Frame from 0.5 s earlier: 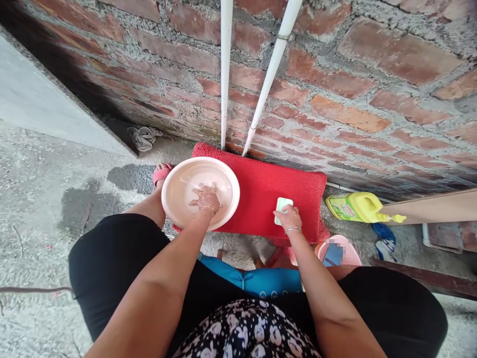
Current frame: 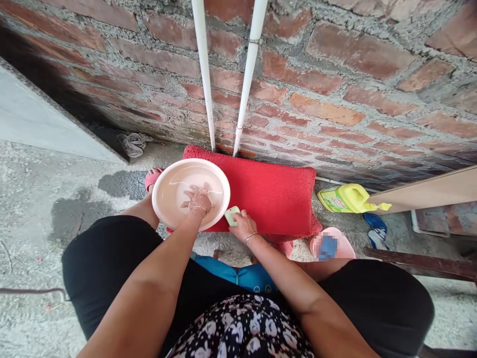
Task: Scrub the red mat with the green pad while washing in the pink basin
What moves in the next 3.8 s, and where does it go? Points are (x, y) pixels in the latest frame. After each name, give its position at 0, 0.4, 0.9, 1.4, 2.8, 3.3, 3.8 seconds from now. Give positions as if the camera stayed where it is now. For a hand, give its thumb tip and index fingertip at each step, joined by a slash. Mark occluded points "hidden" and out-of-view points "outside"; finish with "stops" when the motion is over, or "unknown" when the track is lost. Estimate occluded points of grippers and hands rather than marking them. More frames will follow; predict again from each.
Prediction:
light green scrubbing pad: (233, 217) (309, 226) (267, 217) (298, 217) hidden (275, 226) (247, 215)
right hand: (232, 228)/(235, 221) (299, 227)/(304, 226) (267, 229)/(268, 223) (291, 222)/(295, 218) unknown

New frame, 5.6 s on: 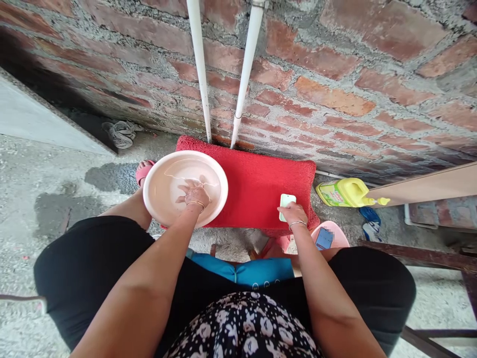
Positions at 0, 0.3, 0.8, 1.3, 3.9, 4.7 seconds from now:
light green scrubbing pad: (287, 206) (236, 191) (291, 203) (257, 205) (230, 171) (242, 161)
left hand: (209, 199)/(201, 177) (208, 198)/(200, 177) (208, 196)/(200, 177) (207, 197)/(203, 181) (206, 182)/(201, 173) (208, 181)/(201, 174)
right hand: (276, 206)/(283, 208) (233, 200)/(238, 197) (281, 204)/(287, 207) (253, 216)/(258, 212) (229, 179)/(231, 173) (236, 169)/(241, 162)

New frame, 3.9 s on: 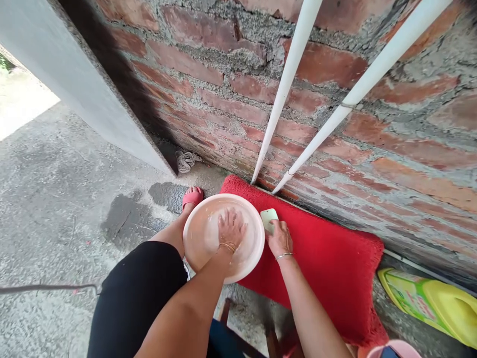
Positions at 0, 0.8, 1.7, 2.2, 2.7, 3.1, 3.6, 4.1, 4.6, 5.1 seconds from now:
light green scrubbing pad: (270, 221) (285, 214) (306, 236) (308, 244) (278, 230) (339, 265) (283, 216) (298, 245) (306, 258) (271, 250)
right hand: (267, 230)/(270, 223) (277, 220)/(284, 214) (296, 237)/(306, 236) (299, 249)/(310, 246) (271, 237)/(279, 232) (326, 264)/(339, 268) (275, 222)/(284, 218) (290, 250)/(299, 249) (297, 264)/(307, 261) (265, 258)/(270, 253)

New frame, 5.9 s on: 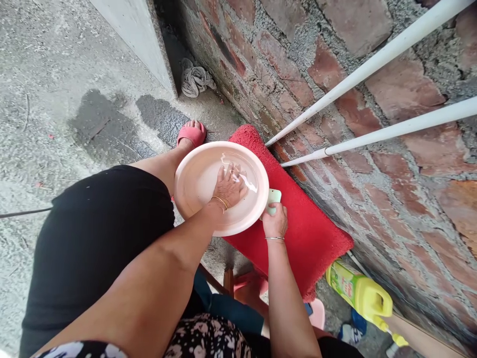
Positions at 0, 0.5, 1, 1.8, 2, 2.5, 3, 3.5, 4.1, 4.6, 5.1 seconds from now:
light green scrubbing pad: (272, 201) (301, 232) (292, 216) (283, 211) (301, 232) (269, 206) (286, 226) (284, 230) (260, 217) (281, 234) (267, 231)
right hand: (262, 207)/(268, 206) (290, 232)/(299, 235) (281, 218)/(290, 219) (273, 214)/(281, 215) (290, 232)/(298, 235) (258, 211)/(264, 210) (276, 227)/(283, 230) (274, 233)/(281, 234) (250, 222)/(256, 221) (271, 236)/(278, 239) (259, 237)/(265, 238)

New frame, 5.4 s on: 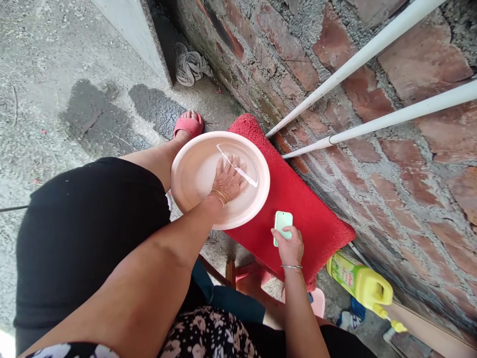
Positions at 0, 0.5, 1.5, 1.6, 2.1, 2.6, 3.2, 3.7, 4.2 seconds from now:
light green scrubbing pad: (282, 227) (282, 175) (286, 192) (276, 185) (302, 221) (281, 210) (302, 186) (343, 250) (268, 192)
right hand: (274, 227)/(281, 230) (274, 179)/(281, 178) (276, 191)/(283, 194) (266, 188)/(272, 190) (291, 219)/(299, 223) (270, 214)/(277, 215) (290, 189)/(297, 191) (330, 240)/(338, 248) (258, 199)/(261, 196)

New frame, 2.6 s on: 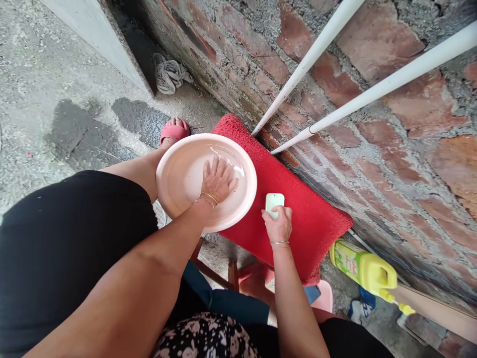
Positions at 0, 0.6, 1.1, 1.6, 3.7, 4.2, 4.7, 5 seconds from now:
light green scrubbing pad: (274, 206) (292, 180) (342, 239) (259, 189) (260, 237) (311, 277) (314, 277) (311, 263)
right hand: (264, 211)/(271, 211) (281, 184)/(288, 185) (327, 231)/(336, 238) (250, 197)/(253, 195) (251, 248)/(257, 245) (300, 273)/(305, 278) (305, 274)/(309, 277) (300, 264)/(305, 265)

